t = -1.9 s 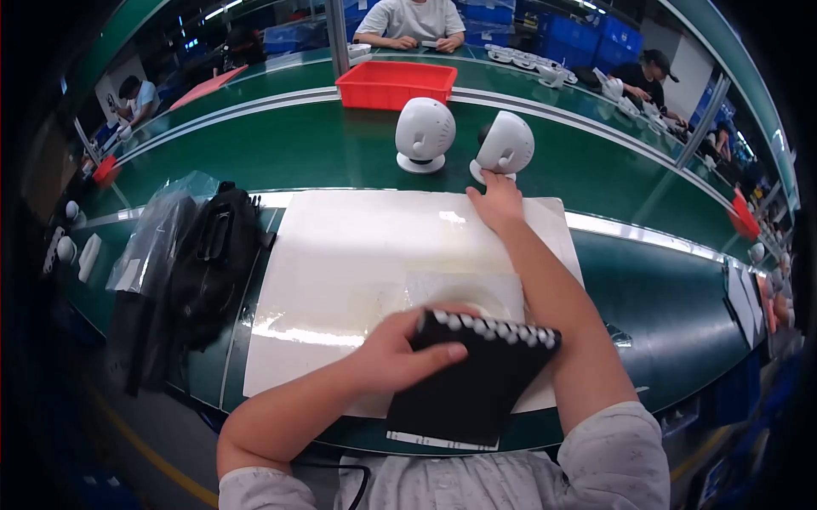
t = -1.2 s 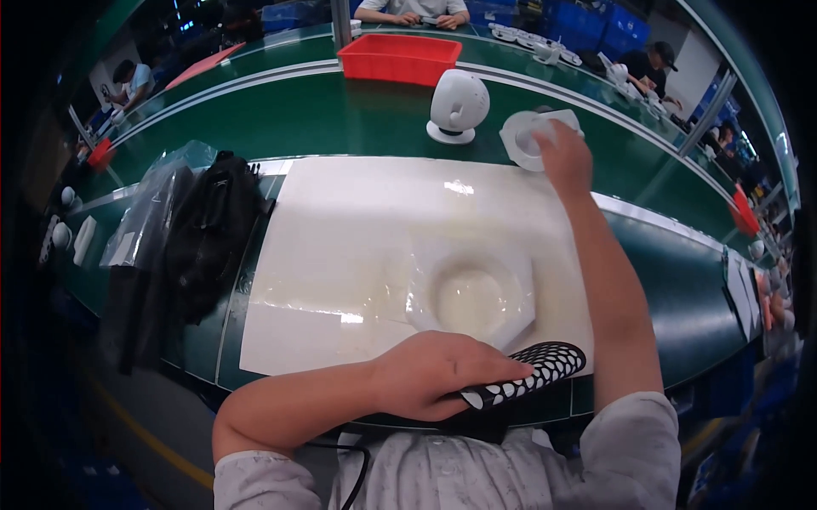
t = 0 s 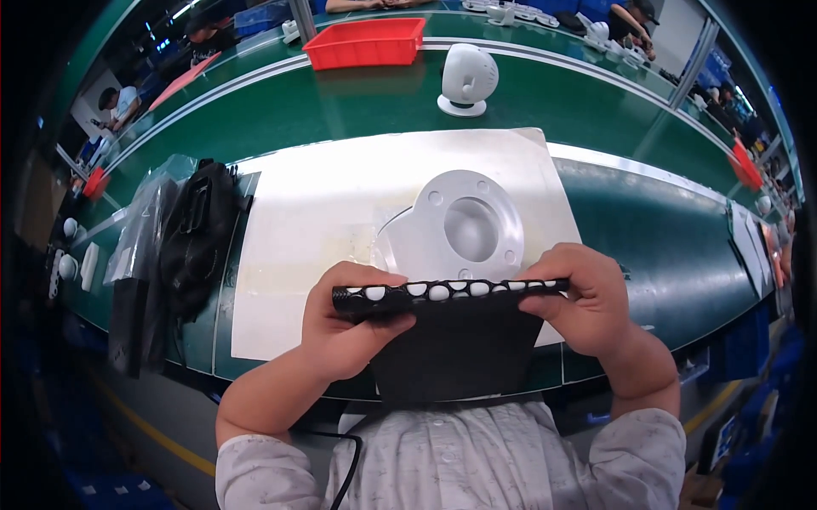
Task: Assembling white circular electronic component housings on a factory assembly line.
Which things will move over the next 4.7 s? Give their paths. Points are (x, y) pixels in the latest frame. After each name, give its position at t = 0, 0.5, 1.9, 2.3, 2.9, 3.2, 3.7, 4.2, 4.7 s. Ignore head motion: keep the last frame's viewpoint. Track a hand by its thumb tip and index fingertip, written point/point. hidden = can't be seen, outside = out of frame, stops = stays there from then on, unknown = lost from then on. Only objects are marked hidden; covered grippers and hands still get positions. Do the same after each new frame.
white round device housing with ring base: (453, 232) (453, 232) (429, 239) (422, 243) (419, 242) (418, 243) (436, 236) (451, 232) (464, 225)
black sheet of adhesive rubber pads: (453, 337) (439, 339) (433, 352) (435, 353) (432, 358) (429, 362) (433, 365) (447, 350) (452, 349)
left hand: (403, 325)/(378, 283) (405, 320)/(391, 312) (432, 335)/(434, 311) (436, 328)/(436, 307) (436, 332)/(439, 308) (438, 325)/(434, 306) (430, 332)/(434, 312) (433, 323)/(434, 305) (435, 330)/(435, 309)
right hand: (518, 312)/(524, 279) (524, 287)/(535, 267) (513, 218)/(473, 153) (466, 203)/(459, 116) (497, 263)/(493, 250) (493, 295)/(484, 278) (471, 332)/(471, 330) (523, 274)/(517, 265) (525, 255)/(515, 231)

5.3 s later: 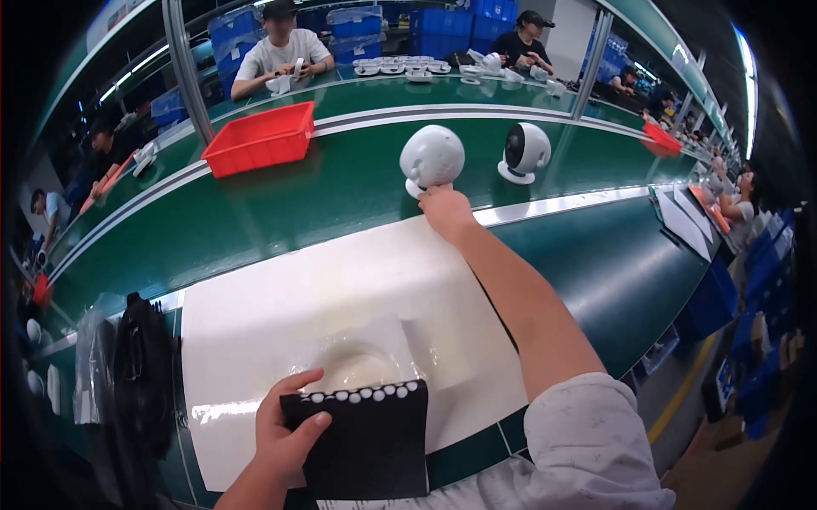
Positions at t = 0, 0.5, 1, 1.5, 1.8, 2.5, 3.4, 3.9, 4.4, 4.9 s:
white round device housing with ring base: (433, 159) (551, 170) stops
white round device housing with ring base: (525, 152) (527, 147) (490, 185) (327, 391) (331, 376) (321, 352) stops
black sheet of adhesive rubber pads: (364, 440) (331, 436) (338, 436) (368, 458) (365, 462) (347, 450) (334, 479) (348, 495) (333, 457) (346, 461)
left hand: (329, 419)/(316, 374) (292, 428)/(280, 406) (303, 421)/(293, 400) (338, 452)/(337, 447) (330, 455)/(322, 452) (325, 443)/(306, 434) (330, 454)/(312, 446) (325, 449)/(310, 440) (299, 443)/(287, 434) (300, 457)/(287, 444)
right hand: (425, 205)/(425, 204) (496, 175)/(510, 164) (514, 177)/(521, 168) (313, 342)/(312, 325) (336, 330)/(333, 308) (392, 429)/(383, 404) (355, 445)/(316, 444) (359, 484)/(301, 503) (324, 433)/(270, 384) (327, 340)/(318, 217)

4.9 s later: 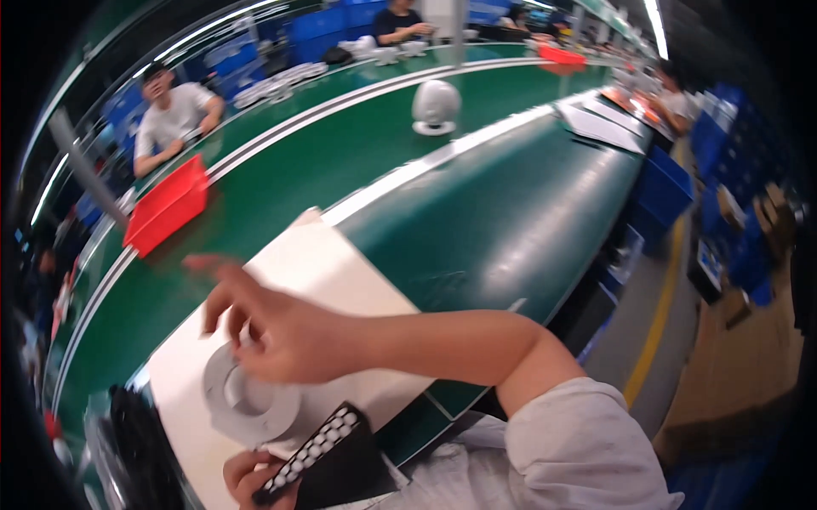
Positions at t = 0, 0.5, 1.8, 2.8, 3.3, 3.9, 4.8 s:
white round device housing with ring base: (251, 393) (227, 412) (213, 438) (236, 420) (208, 437) (254, 394) (318, 155)
black sheet of adhesive rubber pads: (334, 465) (346, 460) (356, 465) (354, 464) (346, 457) (350, 449) (305, 431)
left hand: (294, 474)/(274, 465) (316, 462)/(302, 454) (310, 469)/(302, 456) (311, 456)/(297, 451) (311, 455)/(300, 445) (316, 445)/(296, 439) (285, 444)/(272, 436)
right hand: (250, 354)/(198, 250) (259, 337)/(214, 241) (274, 403)/(225, 392) (338, 450)/(318, 398) (321, 440)/(320, 433) (342, 369)/(332, 356) (334, 198)/(338, 189)

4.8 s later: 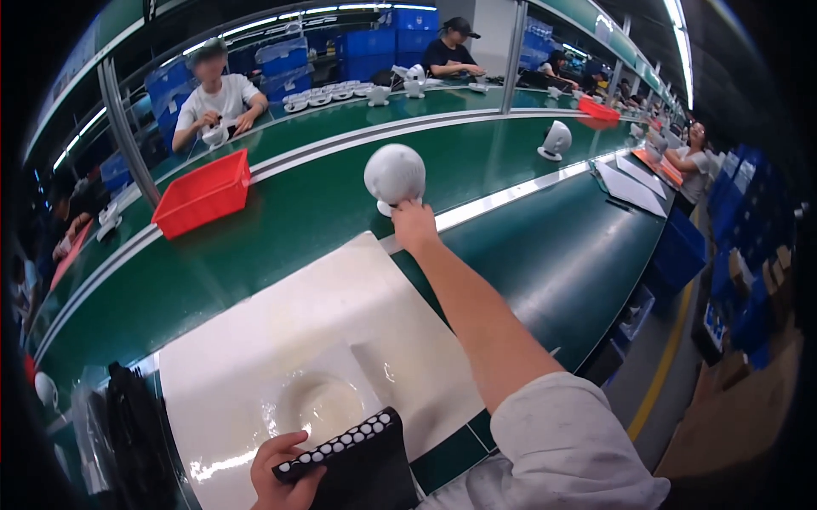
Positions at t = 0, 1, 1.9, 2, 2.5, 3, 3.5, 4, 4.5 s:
white round device housing with ring base: (394, 177) (500, 157) stops
black sheet of adhesive rubber pads: (357, 465) (325, 417) (330, 428) (330, 428) (330, 428) (330, 428) (330, 428) (330, 428) (337, 427)
left hand: (315, 471)/(305, 463) (240, 373)/(232, 361) (208, 335)/(195, 321) (210, 332)/(196, 318) (212, 332)/(199, 317) (204, 332)/(192, 323) (203, 347)/(193, 333) (221, 341)/(209, 329) (286, 405)/(271, 368)
right hand: (388, 222)/(392, 213) (402, 328)/(397, 306) (381, 302)/(381, 284) (353, 279)/(358, 263) (339, 284)/(344, 269) (340, 271)/(343, 260) (346, 266)/(347, 259) (364, 264)/(362, 251) (353, 391)/(323, 352)

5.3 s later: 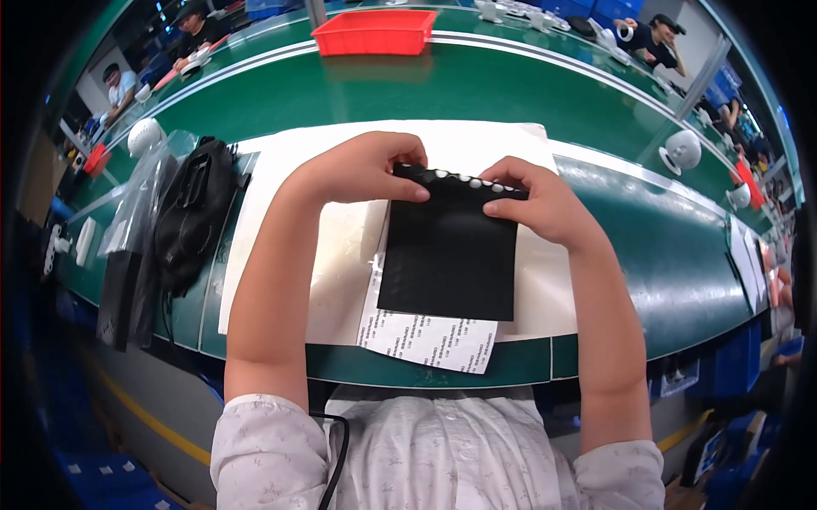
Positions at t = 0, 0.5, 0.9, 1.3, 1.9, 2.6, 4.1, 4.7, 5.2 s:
black sheet of adhesive rubber pads: (448, 251) (447, 255) (448, 249) (431, 249) (435, 262) stops
left hand: (421, 198)/(414, 169) (382, 197)/(384, 172) (377, 193)/(380, 169) (370, 188)/(380, 158) (317, 154)/(310, 144) stops
right hand: (490, 212)/(483, 185) (464, 208)/(454, 180) (448, 201)/(443, 165) (469, 158)/(466, 152) (506, 161)/(519, 151) (524, 155)/(535, 143) (522, 162)/(531, 147) stops

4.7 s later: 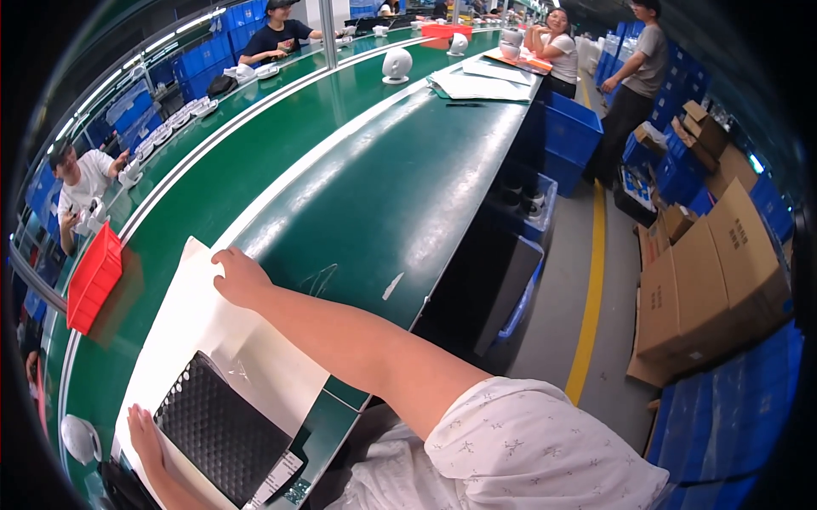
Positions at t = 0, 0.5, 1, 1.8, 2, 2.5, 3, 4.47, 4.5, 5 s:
large white paper mat: (217, 375) (217, 375) (217, 375) (217, 375) (213, 389) stops
right hand: (221, 280)/(218, 261) (221, 281)/(218, 263) (220, 281)/(217, 264) (229, 265)/(228, 248) (228, 254)/(228, 240) stops

